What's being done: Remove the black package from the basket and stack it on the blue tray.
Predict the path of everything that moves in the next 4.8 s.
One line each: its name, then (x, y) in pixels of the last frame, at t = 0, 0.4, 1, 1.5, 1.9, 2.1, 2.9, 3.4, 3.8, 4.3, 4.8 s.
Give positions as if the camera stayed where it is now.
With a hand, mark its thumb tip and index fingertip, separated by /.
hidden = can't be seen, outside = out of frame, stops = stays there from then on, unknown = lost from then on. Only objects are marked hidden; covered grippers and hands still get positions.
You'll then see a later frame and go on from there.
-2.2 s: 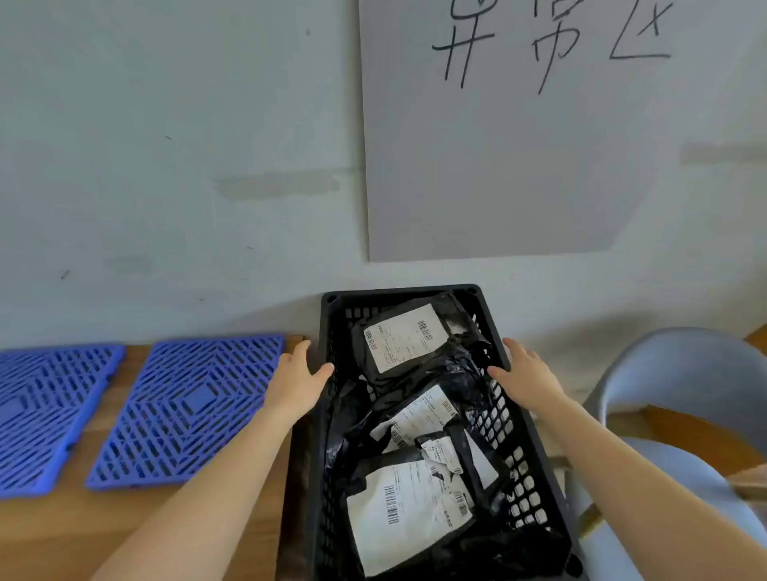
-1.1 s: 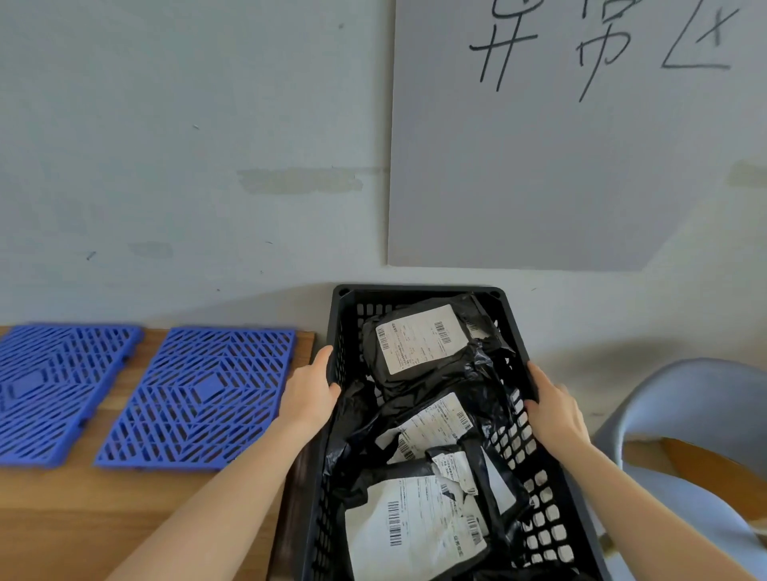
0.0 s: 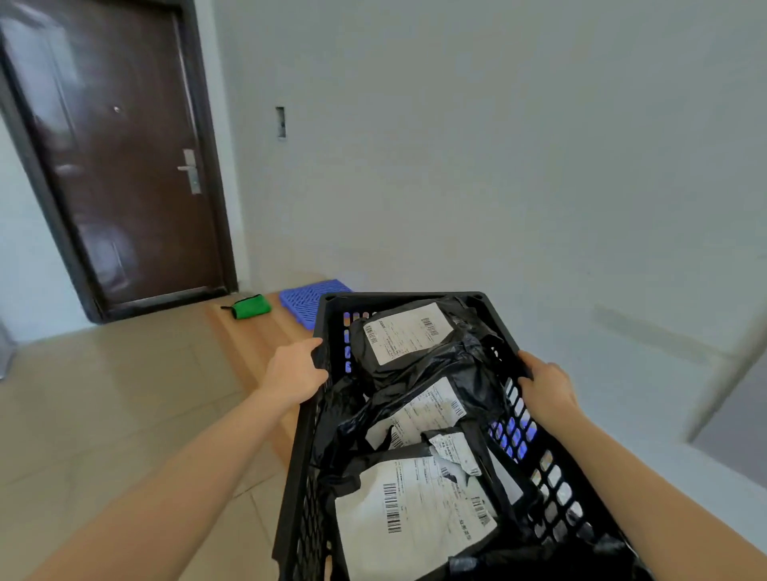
black plastic basket: (431, 449) (319, 408) (342, 413) (357, 411) (346, 399) stops
black package with white label: (410, 335) (410, 335) (410, 335) (410, 335) (410, 335) (410, 335) (410, 335) (288, 323) (301, 328) (294, 320) (226, 266)
left hand: (322, 371)/(319, 336) (207, 365)/(201, 336) (242, 404)/(221, 376) (261, 400)/(243, 371) (250, 382)/(236, 356) (247, 379)/(229, 351) (236, 326)/(233, 315) (281, 326)/(277, 304) (294, 330)/(300, 306) (280, 313)/(290, 284) (220, 269)/(225, 241)
right hand: (528, 381)/(512, 354) (391, 347)/(379, 328) (389, 347)/(376, 330) (402, 342)/(390, 325) (388, 333)/(379, 315) (383, 330)/(375, 312) (340, 305)/(341, 298) (316, 317)/(321, 308) (319, 322)/(333, 316) (289, 313)/(318, 300) (224, 268)/(248, 248)

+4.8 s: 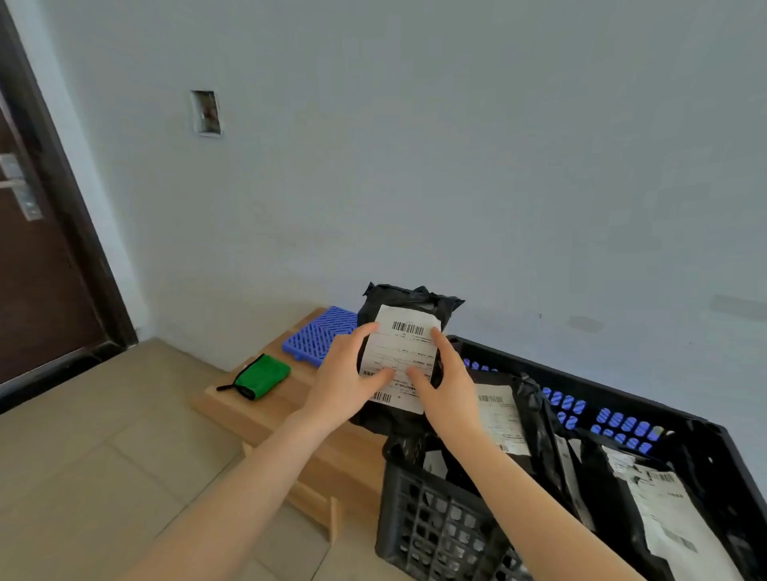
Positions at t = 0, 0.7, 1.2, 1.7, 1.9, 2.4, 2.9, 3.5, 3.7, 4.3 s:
black package with white label: (401, 359) (276, 321) (305, 318) (324, 330) (326, 333) (326, 339) (317, 317) stops
flat black package with white label: (500, 422) (500, 422) (500, 422) (500, 422) (500, 422) (500, 422) (500, 422) (500, 422) (480, 416) (494, 436)
left hand: (393, 366)/(375, 320) (255, 316)/(252, 288) (290, 305)/(290, 286) (310, 314)/(311, 299) (313, 315)/(315, 302) (312, 322)/(315, 308) (319, 292)/(323, 285) (419, 321)/(425, 314) (470, 356)/(477, 344) (487, 390)/(488, 371)
right hand: (413, 365)/(437, 325) (272, 311)/(285, 291) (304, 303)/(315, 291) (323, 314)/(331, 305) (325, 317)/(332, 309) (323, 324)/(333, 315) (337, 298)/(345, 294) (436, 325)/(442, 317) (494, 362)/(504, 352) (495, 399)/(510, 388)

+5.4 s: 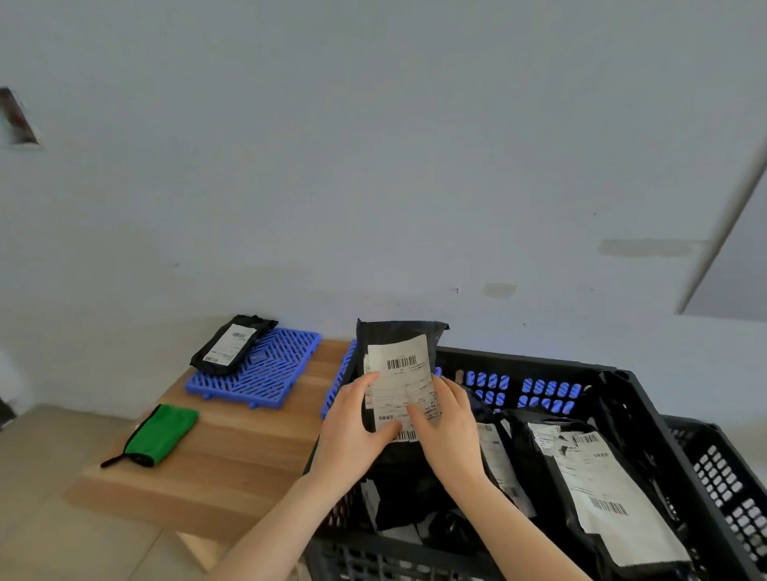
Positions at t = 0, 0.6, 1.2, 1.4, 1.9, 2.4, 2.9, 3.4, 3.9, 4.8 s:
flat black package with white label: (400, 389) (235, 345) (166, 332) (175, 322) (210, 326) (228, 333) stops
black package with large ripped label: (602, 494) (602, 494) (602, 494) (602, 494) (602, 494) (602, 494) (602, 494) (602, 494) (602, 494) (578, 483)
left hand: (397, 421)/(374, 368) (232, 371)/(208, 329) (154, 351)/(146, 321) (160, 336)/(152, 308) (193, 334)/(194, 314) (209, 334)/(213, 320) (209, 326)/(213, 315) (240, 319)/(244, 311) (353, 376)/(363, 364) (561, 451)/(554, 419)
right hand: (413, 402)/(428, 371) (253, 361)/(268, 320) (168, 343)/(189, 314) (174, 331)/(197, 307) (205, 334)/(225, 307) (222, 338)/(240, 317) (220, 323)/(241, 306) (263, 311)/(271, 301) (389, 388)/(400, 370) (593, 458)/(611, 437)

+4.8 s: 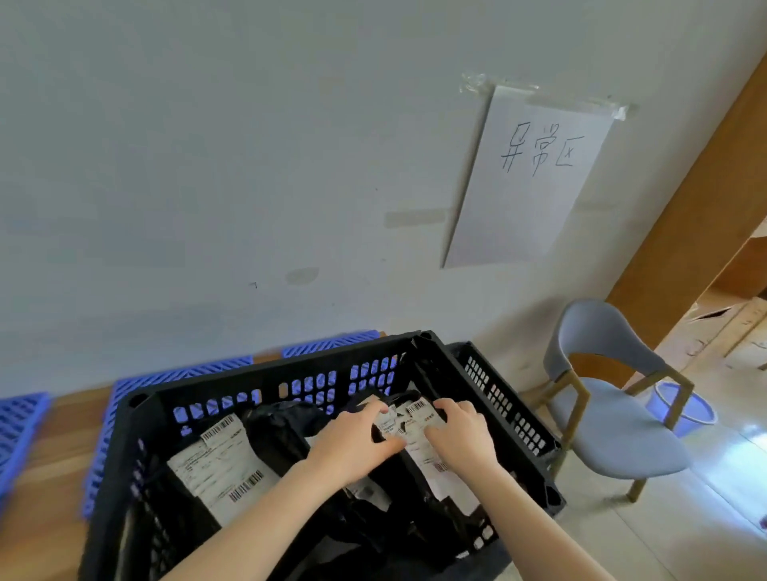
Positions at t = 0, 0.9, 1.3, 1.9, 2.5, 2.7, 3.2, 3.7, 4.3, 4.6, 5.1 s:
black package with large ripped label: (422, 453) (366, 441) (309, 399) outside outside outside outside outside outside stops
black package with split label: (330, 461) (330, 461) (330, 461) (330, 461) (330, 461) (330, 461) (330, 461) (330, 461) (330, 461) (330, 461) (346, 469)
left hand: (408, 436)/(392, 403) (393, 450)/(365, 405) (317, 429)/(297, 376) outside outside outside outside outside outside (89, 454)/(82, 436) (289, 412)/(278, 378)
right hand: (429, 426)/(435, 398) (409, 428)/(405, 391) (348, 409)/(357, 354) outside outside outside outside outside outside (179, 436)/(165, 397) (342, 423)/(341, 398)

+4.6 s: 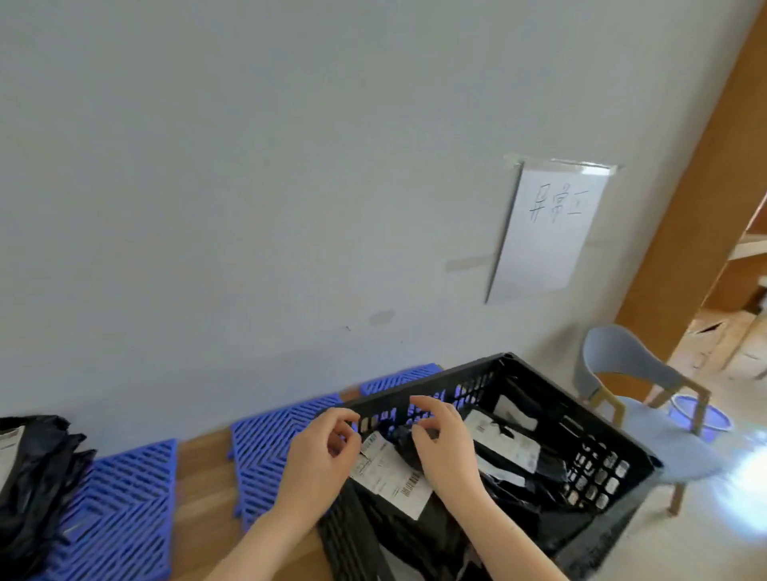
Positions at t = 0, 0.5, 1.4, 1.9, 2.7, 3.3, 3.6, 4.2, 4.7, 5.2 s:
black package with split label: (497, 477) (489, 454) (475, 481) (459, 443) outside outside outside outside outside outside
left hand: (357, 441)/(363, 424) (448, 415)/(429, 391) (470, 483)/(424, 460) (447, 449)/(416, 420) outside outside outside outside outside (30, 415)/(31, 392)
right hand: (418, 423)/(407, 396) (489, 421)/(480, 403) (456, 465)/(429, 446) (444, 428)/(429, 386) outside/(122, 526) outside outside outside outside/(1, 439) (88, 405)/(95, 383)

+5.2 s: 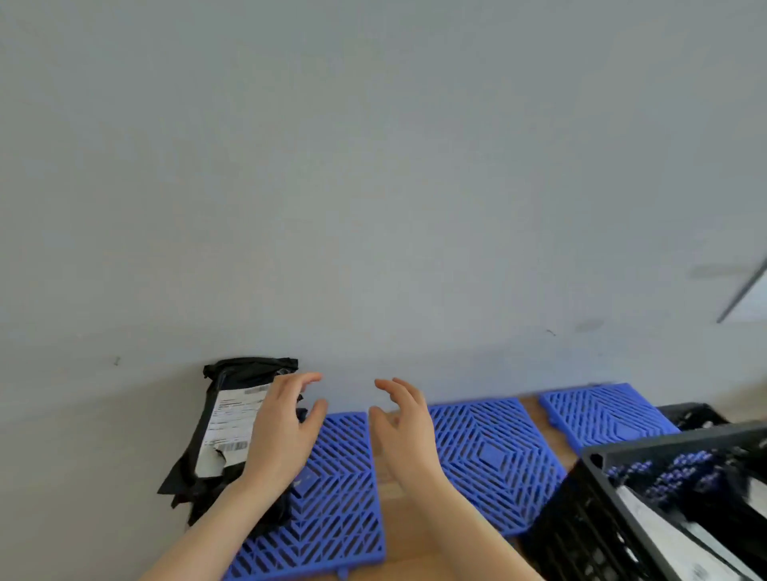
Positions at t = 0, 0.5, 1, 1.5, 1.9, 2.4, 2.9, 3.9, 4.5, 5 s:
black package with holed label: outside outside outside outside outside outside outside (478, 467) (372, 447) (350, 450)
left hand: (323, 400)/(322, 376) outside outside outside outside outside outside (531, 548)/(514, 500) (382, 475)/(367, 441) (352, 471)/(346, 440)
right hand: (374, 402)/(374, 378) outside outside outside outside outside outside (545, 497)/(538, 442) (404, 465)/(402, 427) (373, 469)/(372, 435)

